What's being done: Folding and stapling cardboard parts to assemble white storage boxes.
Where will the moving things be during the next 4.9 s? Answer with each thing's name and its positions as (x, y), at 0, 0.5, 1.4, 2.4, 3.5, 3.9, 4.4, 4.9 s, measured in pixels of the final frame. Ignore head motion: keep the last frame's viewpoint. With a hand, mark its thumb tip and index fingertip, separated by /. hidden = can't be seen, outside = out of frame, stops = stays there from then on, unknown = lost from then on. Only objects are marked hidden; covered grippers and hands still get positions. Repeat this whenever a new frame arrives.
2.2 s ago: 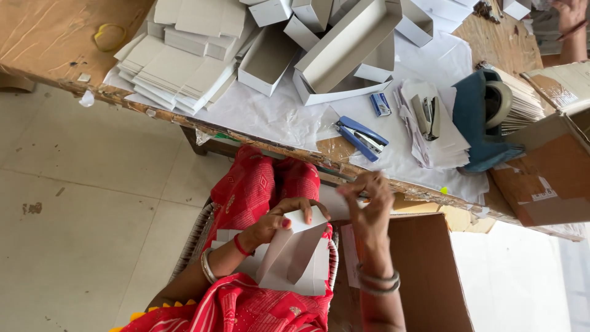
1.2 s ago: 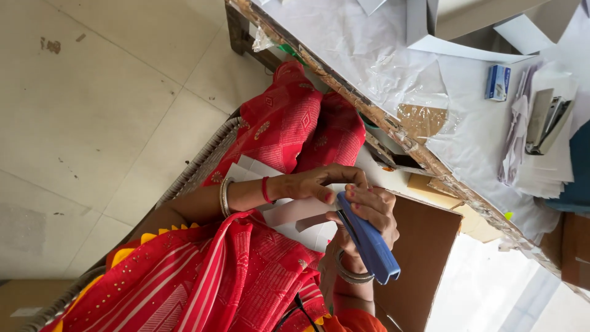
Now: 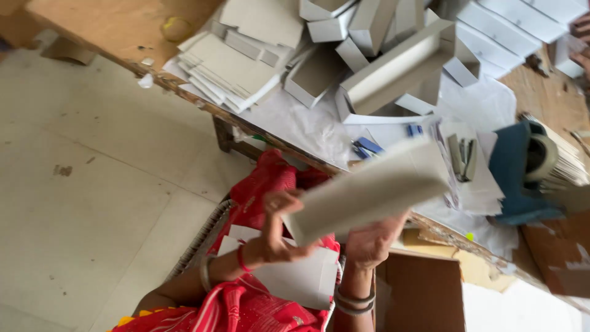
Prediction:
blue stapler: (367, 148) (367, 148) (367, 148) (414, 232) (349, 272) (419, 178) (415, 170) (415, 170)
white cardboard box: (367, 192) (311, 251) (300, 264) (295, 264) (295, 272) (291, 270) (431, 87) (431, 87)
white cardboard box: (286, 272) (286, 272) (286, 272) (286, 272) (286, 272) (286, 272) (286, 272) (293, 258)
left hand: (317, 242)/(296, 203) (312, 245)/(318, 203) (309, 254)/(309, 245) (305, 239)/(316, 237) (303, 255)/(329, 226) (294, 273)/(320, 244) (363, 216)/(361, 213) (285, 255)/(291, 243)
right hand: (398, 248)/(399, 187) (333, 249)/(354, 219) (351, 243)/(338, 244) (423, 232)/(417, 203) (321, 257)/(346, 249) (405, 196)/(415, 174) (304, 262)/(307, 235) (304, 269)/(304, 249)

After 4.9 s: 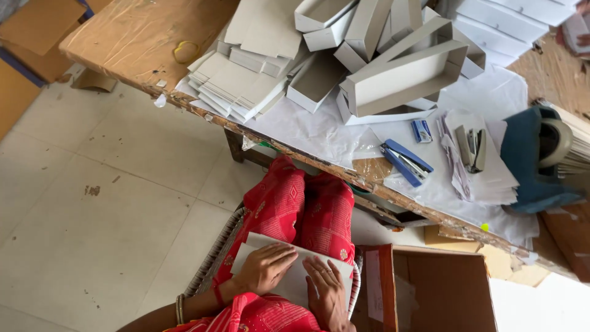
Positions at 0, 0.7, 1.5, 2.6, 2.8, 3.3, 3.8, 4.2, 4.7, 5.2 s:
blue stapler: (406, 162) (406, 162) (406, 162) (406, 162) (406, 162) (400, 175) (426, 224) (335, 284) (354, 276) (401, 205)
white cardboard box: (293, 272) (297, 273) (335, 215) (306, 287) (306, 287) (296, 293) (294, 270) (287, 266) (297, 268) (300, 262)
left hand: (288, 269)/(293, 256) (288, 270)/(292, 252) (313, 263)/(308, 224) (324, 264)/(327, 249) (320, 265)/(326, 263) (312, 257)/(331, 255) (308, 243)/(329, 239) (313, 260)/(333, 250) (309, 263)/(340, 236) (309, 263)/(324, 241)
right hand: (308, 281)/(307, 261) (311, 280)/(315, 262) (311, 247)/(335, 216) (370, 259)/(366, 251) (372, 255)/(372, 247) (392, 187)/(421, 167) (440, 243)/(429, 205) (312, 278)/(340, 267) (327, 275)/(355, 264) (369, 214)/(405, 176)

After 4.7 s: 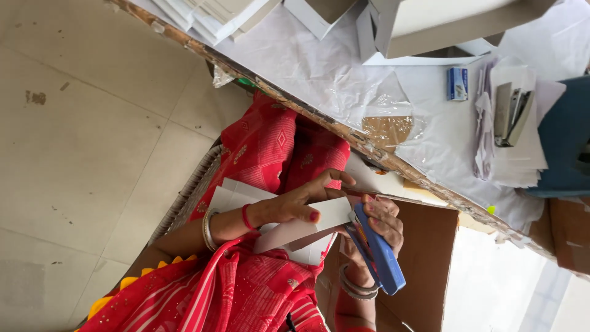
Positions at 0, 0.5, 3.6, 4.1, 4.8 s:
blue stapler: (376, 249) (452, 166) hidden hidden (368, 225)
white cardboard box: (304, 228) (310, 227) hidden (319, 176) (305, 235)
left hand: (317, 218)/(352, 185) (318, 222)/(336, 194) unknown
right hand: (336, 231)/(370, 222) (397, 167)/(456, 123) unknown

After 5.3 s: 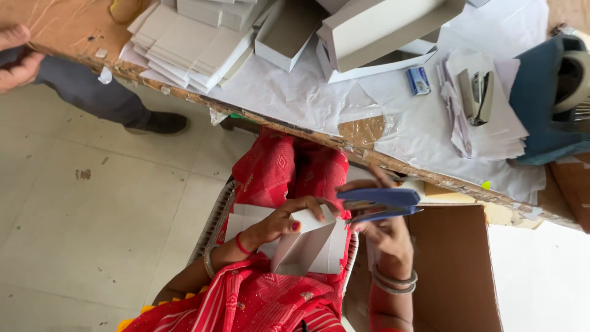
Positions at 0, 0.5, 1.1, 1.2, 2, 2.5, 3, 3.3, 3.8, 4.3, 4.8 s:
blue stapler: (379, 203) (404, 115) (404, 115) (404, 115) (404, 115) (404, 115) (404, 115) (404, 115) (404, 115) (404, 115) (429, 130)
white cardboard box: (302, 242) outside outside stops
white cardboard box: (263, 231) (263, 231) (297, 237) (297, 237) (302, 226) (339, 241) (285, 211) (315, 229) (319, 236) (311, 242) (308, 242)
left hand: (297, 224)/(318, 212) (353, 20)/outside (287, 221)/(299, 205) (289, 223)/(296, 205) (306, 222)/(309, 208) (304, 214)/(316, 208) (305, 204)/(293, 172) (316, 227)/(314, 180) (305, 219)/(311, 210) (297, 209)/(313, 212) (309, 209)/(323, 204)
right hand: (350, 220)/(371, 171) (340, 187)/(338, 173) (306, 237)/(307, 211) (306, 238)/(307, 214) (321, 233)/(315, 221) (361, 213)/(340, 206) (307, 207)/(331, 170) (350, 203)/(364, 162) (355, 207)/(339, 210) (345, 187)/(345, 184) (418, 142)/(430, 112)

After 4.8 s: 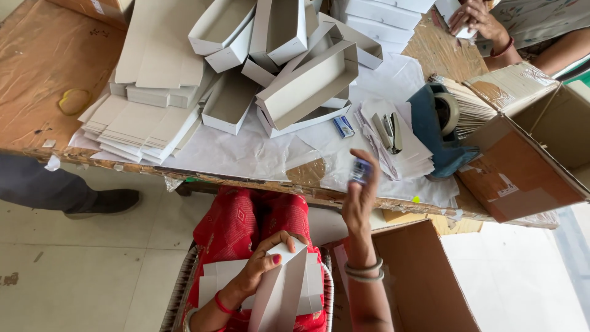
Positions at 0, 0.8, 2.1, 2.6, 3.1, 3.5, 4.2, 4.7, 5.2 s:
blue stapler: (360, 172) (307, 292) (331, 158) (331, 158) (331, 158) (320, 160) (311, 320) (329, 308) (326, 171)
white cardboard box: (279, 288) (257, 313) (307, 241) (293, 289) (284, 305) (289, 312) (261, 324) (270, 309) (286, 240)
left hand: (277, 258)/(290, 251) (270, 277)/(297, 255) (293, 263)/(279, 226) (287, 284)/(294, 268) (273, 279)/(283, 274) (286, 284)/(303, 276) (278, 304)/(301, 284) (272, 299)/(296, 260) (259, 276)/(250, 222)
right hand: (355, 183)/(359, 158) (272, 294)/(290, 270) (307, 244)/(330, 210) (325, 265)/(306, 271) (308, 260)/(309, 261) (324, 167)/(334, 146) (277, 317)/(301, 296) (297, 304)/(320, 285) (343, 193)/(343, 157)

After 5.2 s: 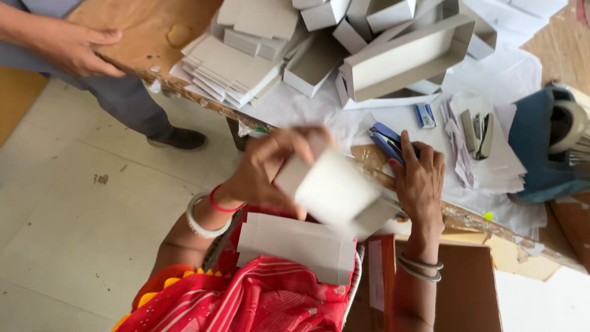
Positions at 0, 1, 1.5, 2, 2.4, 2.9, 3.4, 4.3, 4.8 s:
blue stapler: (388, 144) (407, 140) stops
white cardboard box: (336, 192) outside stops
white cardboard box: (297, 247) (264, 228) (288, 218) (358, 178) (322, 203) (366, 226) (362, 223) (332, 256) (319, 259)
flat white cardboard blank: hidden hidden hidden (255, 269) (255, 269) (302, 224) (324, 253) stops
left hand: (302, 218)/(306, 164) (301, 232)/(306, 218) (315, 224)/(309, 223) (332, 222)/(325, 201) (322, 195)/(310, 156) (309, 186)/(310, 181) (336, 214)/(336, 174) (331, 244)/(338, 226) (320, 215)/(334, 219)

